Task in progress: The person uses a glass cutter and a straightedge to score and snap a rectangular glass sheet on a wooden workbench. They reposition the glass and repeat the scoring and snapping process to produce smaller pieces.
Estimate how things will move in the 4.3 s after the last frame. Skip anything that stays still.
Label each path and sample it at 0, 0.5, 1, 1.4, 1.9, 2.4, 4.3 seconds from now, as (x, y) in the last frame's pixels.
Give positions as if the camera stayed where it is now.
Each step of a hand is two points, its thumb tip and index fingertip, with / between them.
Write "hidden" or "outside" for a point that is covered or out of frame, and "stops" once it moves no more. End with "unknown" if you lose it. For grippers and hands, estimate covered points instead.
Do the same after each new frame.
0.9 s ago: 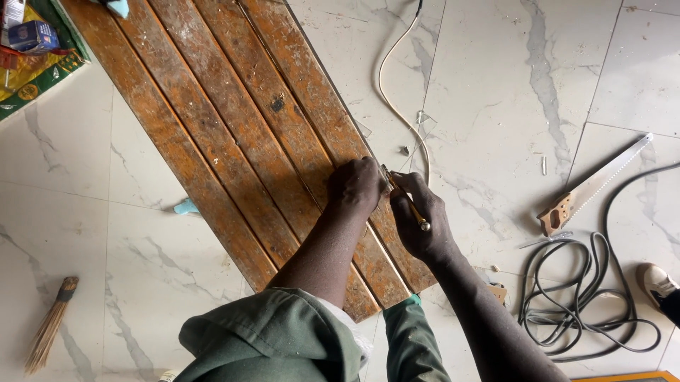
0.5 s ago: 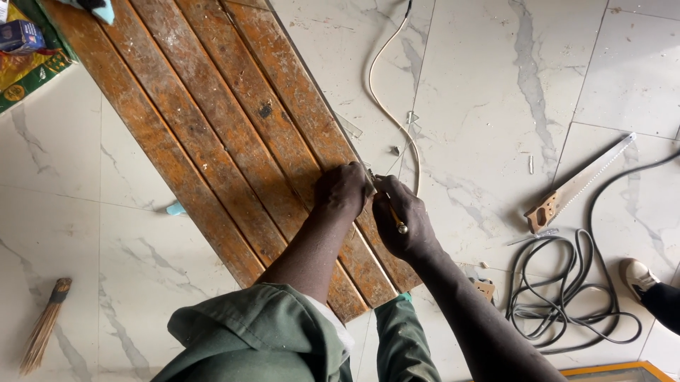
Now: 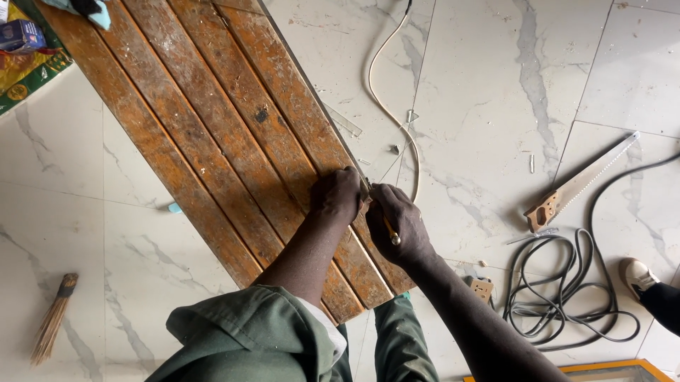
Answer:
yellow-handled glass cutter: (382, 215) (401, 221) (402, 205) (394, 198) (425, 248) (363, 257) (195, 244)
small clear glass piece: (363, 188) (361, 195) (366, 196) (363, 191) (368, 191) (298, 210) hidden
left hand: (357, 203)/(349, 194) (354, 197)/(346, 186) (367, 201)/(354, 191) (368, 201)/(354, 188) (363, 203)/(352, 186) (301, 221)/(291, 218) unknown
right hand: (373, 205)/(370, 200) (393, 213)/(383, 216) (402, 208)/(402, 205) (397, 204)/(393, 197) (425, 249)/(419, 252) (351, 265)/(360, 267) outside

